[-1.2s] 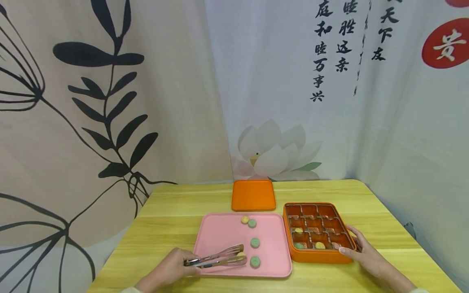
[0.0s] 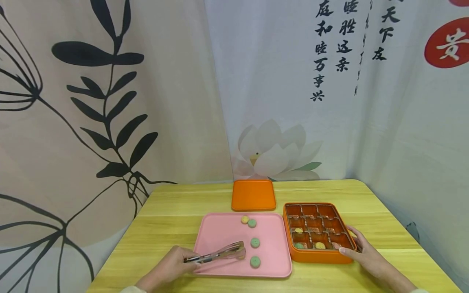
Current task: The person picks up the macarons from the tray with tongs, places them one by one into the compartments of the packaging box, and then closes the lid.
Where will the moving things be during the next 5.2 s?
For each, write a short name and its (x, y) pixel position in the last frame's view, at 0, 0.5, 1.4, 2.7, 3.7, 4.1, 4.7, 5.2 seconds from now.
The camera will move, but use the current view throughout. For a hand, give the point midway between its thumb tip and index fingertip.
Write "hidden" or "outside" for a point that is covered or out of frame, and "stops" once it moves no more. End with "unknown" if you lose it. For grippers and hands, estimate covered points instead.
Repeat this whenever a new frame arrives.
metal tongs: (215, 255) (218, 250) (259, 219) (283, 215) (239, 230) (231, 239) (231, 244) (231, 243)
yellow macaron: (240, 251) (243, 246) (281, 216) (305, 215) (314, 230) stops
left hand: (197, 265) (201, 259) (241, 230) (266, 223) (221, 240) (214, 247) (215, 252) (214, 252)

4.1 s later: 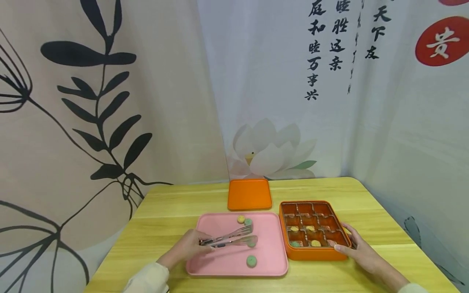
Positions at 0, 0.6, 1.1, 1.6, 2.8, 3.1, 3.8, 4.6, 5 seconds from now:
metal tongs: (227, 238) (228, 244) (227, 243) (230, 239) (266, 215) (275, 213) (297, 212) (308, 215) (306, 212)
green macaron: (251, 243) (251, 243) (251, 240) (252, 235) (287, 211) (296, 209) (318, 208) (328, 212) (326, 227)
left hand: (211, 247) (211, 252) (211, 253) (212, 249) (249, 225) (259, 222) (279, 221) (290, 224) (288, 222)

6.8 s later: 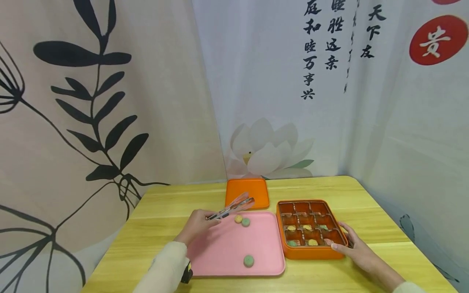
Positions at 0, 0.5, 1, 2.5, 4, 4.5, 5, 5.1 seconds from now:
metal tongs: (229, 209) (217, 219) (217, 224) (217, 225) (269, 208) (264, 206) (254, 206) (250, 207)
yellow macaron: (238, 219) (238, 219) (238, 219) (236, 217) (288, 204) (287, 215) stops
left hand: (217, 218) (204, 230) (204, 234) (202, 236) (254, 219) (249, 218) (238, 218) (236, 218)

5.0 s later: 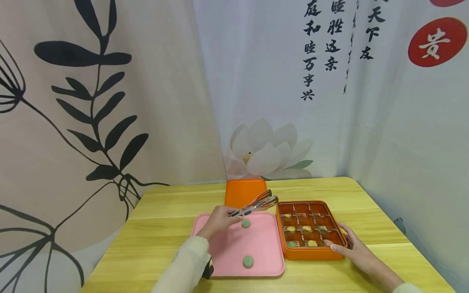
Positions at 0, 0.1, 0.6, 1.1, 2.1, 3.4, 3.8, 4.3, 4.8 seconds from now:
metal tongs: (254, 207) (250, 207) (235, 211) (225, 222) (225, 228) (235, 219) (252, 210) (275, 204) (284, 207)
green macaron: (245, 224) (245, 224) (245, 224) (245, 224) (245, 222) (255, 210) (271, 203) (294, 198) (303, 203)
left hand: (238, 218) (236, 218) (221, 220) (212, 232) (211, 238) (222, 228) (238, 219) (260, 215) (269, 217)

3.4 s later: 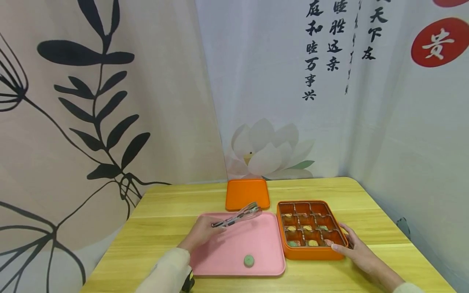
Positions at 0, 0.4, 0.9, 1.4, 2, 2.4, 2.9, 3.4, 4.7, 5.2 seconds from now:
metal tongs: (236, 218) (253, 209) (276, 204) (285, 207) (282, 205) (276, 205) (254, 209) (237, 218) (220, 260) (221, 261)
green macaron: (256, 210) (272, 203) (295, 198) (304, 203) (303, 215) stops
left hand: (222, 227) (239, 218) (261, 214) (270, 216) (267, 215) (259, 216) (240, 220) (221, 229) (202, 270) (204, 270)

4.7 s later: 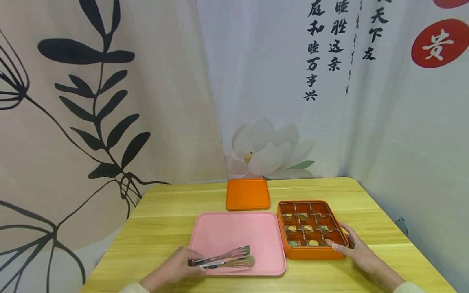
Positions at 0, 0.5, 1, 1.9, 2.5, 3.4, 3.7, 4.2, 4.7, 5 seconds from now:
metal tongs: (221, 260) (223, 260) (223, 259) (223, 254) (225, 249) (250, 222) (262, 213) (280, 203) (296, 200) (301, 203)
green macaron: (250, 260) (250, 260) (250, 258) (249, 252) (252, 244) (274, 215) (284, 207) (301, 197) (316, 195) (321, 200)
left hand: (204, 269) (206, 269) (205, 268) (205, 264) (209, 257) (235, 231) (246, 221) (264, 214) (280, 209) (285, 213)

